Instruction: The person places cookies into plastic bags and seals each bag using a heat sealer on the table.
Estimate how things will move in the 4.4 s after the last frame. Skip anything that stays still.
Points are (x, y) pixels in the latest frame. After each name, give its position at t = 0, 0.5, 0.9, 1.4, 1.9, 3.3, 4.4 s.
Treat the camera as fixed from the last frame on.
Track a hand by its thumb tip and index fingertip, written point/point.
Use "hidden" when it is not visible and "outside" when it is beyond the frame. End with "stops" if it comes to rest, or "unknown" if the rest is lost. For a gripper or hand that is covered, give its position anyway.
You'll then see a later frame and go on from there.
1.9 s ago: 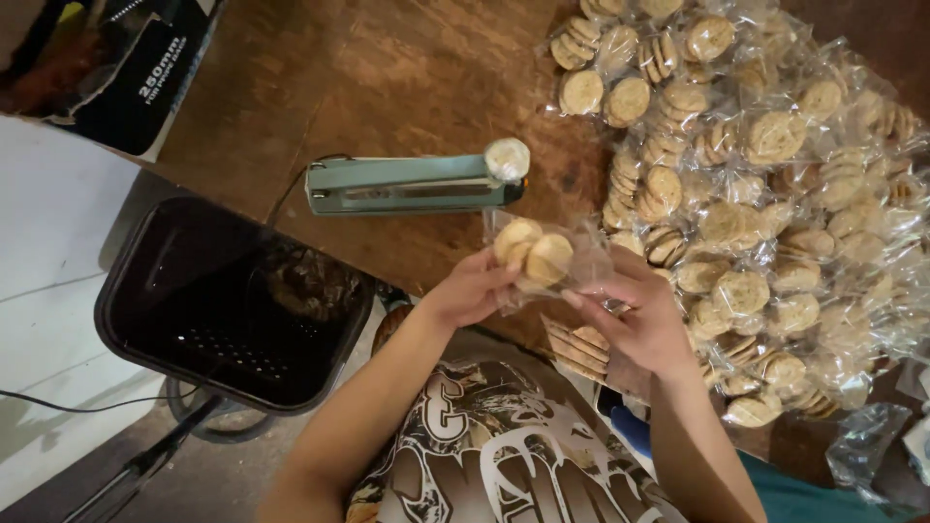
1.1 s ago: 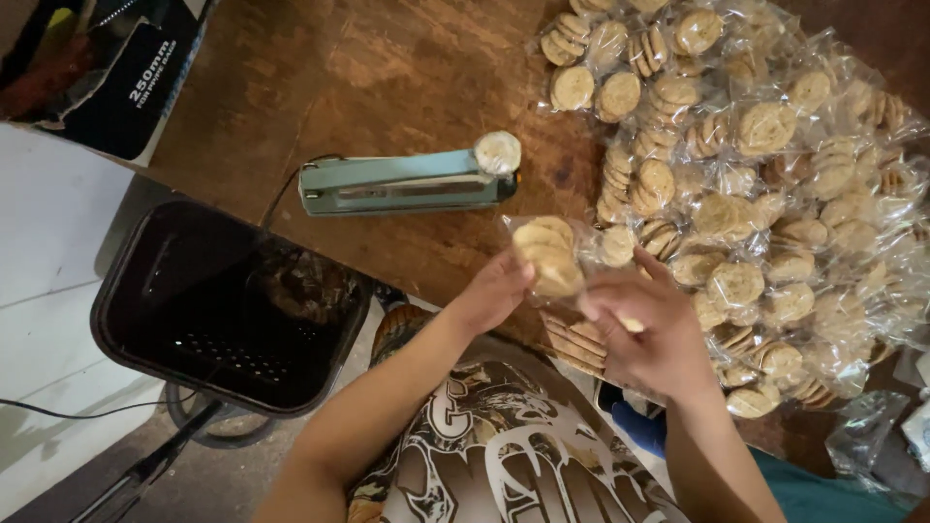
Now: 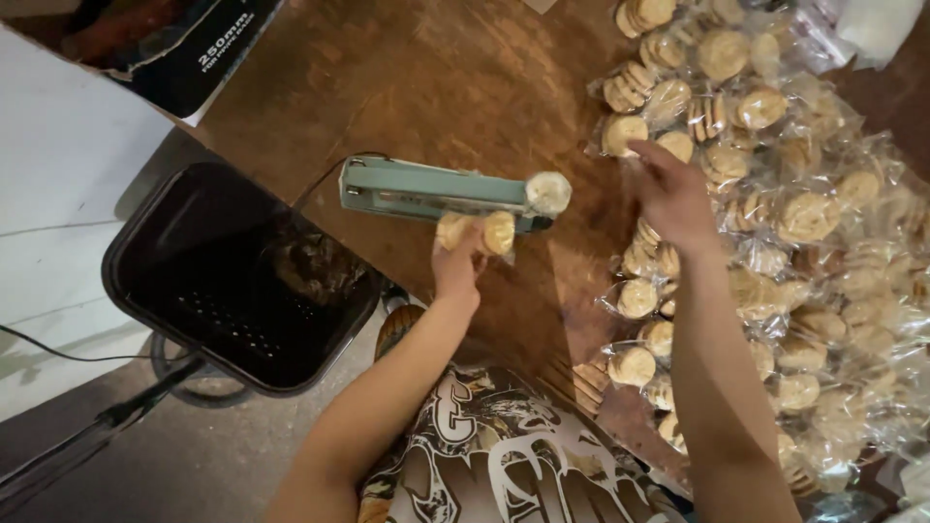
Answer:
clear bag of cookies: (477, 231) (469, 217) (451, 215) (450, 218) (452, 212) hidden hidden
clear bag of cookies: (708, 115) (708, 115) (708, 115) (708, 115) (708, 115) (679, 138) (553, 279)
teal heat sealer: (448, 193) (448, 193) (454, 186) (452, 182) (456, 176) (446, 184) (446, 184)
left hand: (475, 226)/(465, 222) (466, 216)/(459, 212) (450, 215)/(439, 210) (448, 220)/(442, 215) (456, 214)/(447, 214) (501, 281)/(512, 267) (535, 317)/(547, 254)
right hand: (636, 170)/(635, 147) (531, 124)/(528, 89) (524, 151)/(522, 132) (525, 146)/(531, 112) (523, 146)/(529, 117) (732, 145)/(733, 147) (593, 291)/(581, 252)

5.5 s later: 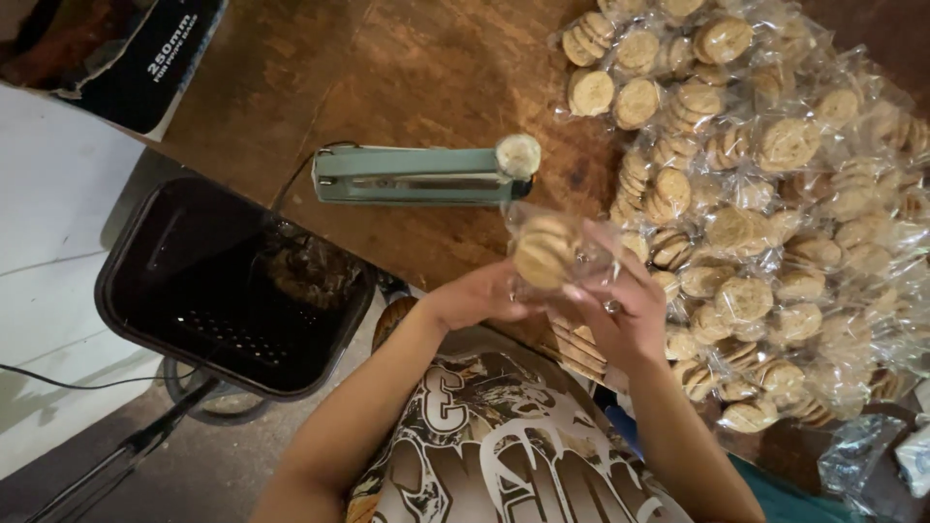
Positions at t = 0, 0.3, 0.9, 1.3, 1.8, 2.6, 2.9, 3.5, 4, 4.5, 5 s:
clear bag of cookies: (546, 253) (553, 271) (537, 261) (547, 287) (480, 228) (425, 206) (426, 213) (423, 207) (455, 224) (385, 265) hidden
clear bag of cookies: (636, 51) (636, 51) (636, 51) (636, 51) (636, 51) (636, 51) (636, 51) (636, 51) (636, 51) (643, 60) (622, 160)
teal heat sealer: (423, 173) (423, 173) (423, 173) (423, 173) (423, 173) (415, 169) (410, 177) (408, 171) (398, 178) stops
left hand: (532, 303)/(554, 258) (534, 278)/(558, 250) (506, 231)/(545, 238) (536, 288)/(549, 252) (478, 229)/(469, 215) (424, 206)/(415, 207) (427, 211)/(420, 213) (431, 210)/(417, 207) (465, 229)/(447, 208) (388, 279)/(370, 255) (439, 275)/(445, 254)
right hand: (568, 292)/(576, 288) (582, 306)/(579, 286) (575, 252)/(567, 252) (565, 278)/(559, 271) (629, 138)/(648, 90) (491, 116)/(491, 83) (489, 118)/(490, 99) (485, 116)/(490, 112) (577, 76)/(598, 53) (678, 45)/(688, 44) (674, 139)/(668, 145)

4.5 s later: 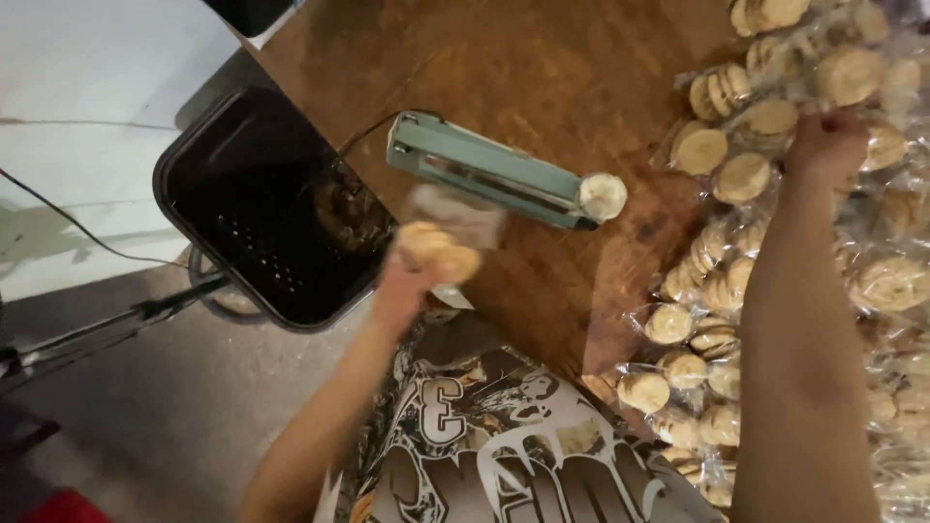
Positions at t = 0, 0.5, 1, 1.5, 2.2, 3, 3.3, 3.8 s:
clear bag of cookies: (769, 121) (723, 226) (587, 289) (602, 290) (590, 292) (571, 297) (567, 290) (491, 202)
left hand: (440, 263)/(428, 233) (491, 276)/(501, 255) (561, 261)/(589, 257) (575, 298)/(608, 267) (574, 282)/(599, 279) (580, 307)/(588, 264) (566, 290)/(565, 267) (483, 207)/(467, 197)
right hand: (812, 116)/(823, 118) (787, 222)/(778, 226) (608, 325)/(624, 292) (654, 301)/(657, 308) (627, 321)/(619, 305) (593, 320)/(608, 276) (597, 286)/(624, 241) (644, 151)/(650, 120)

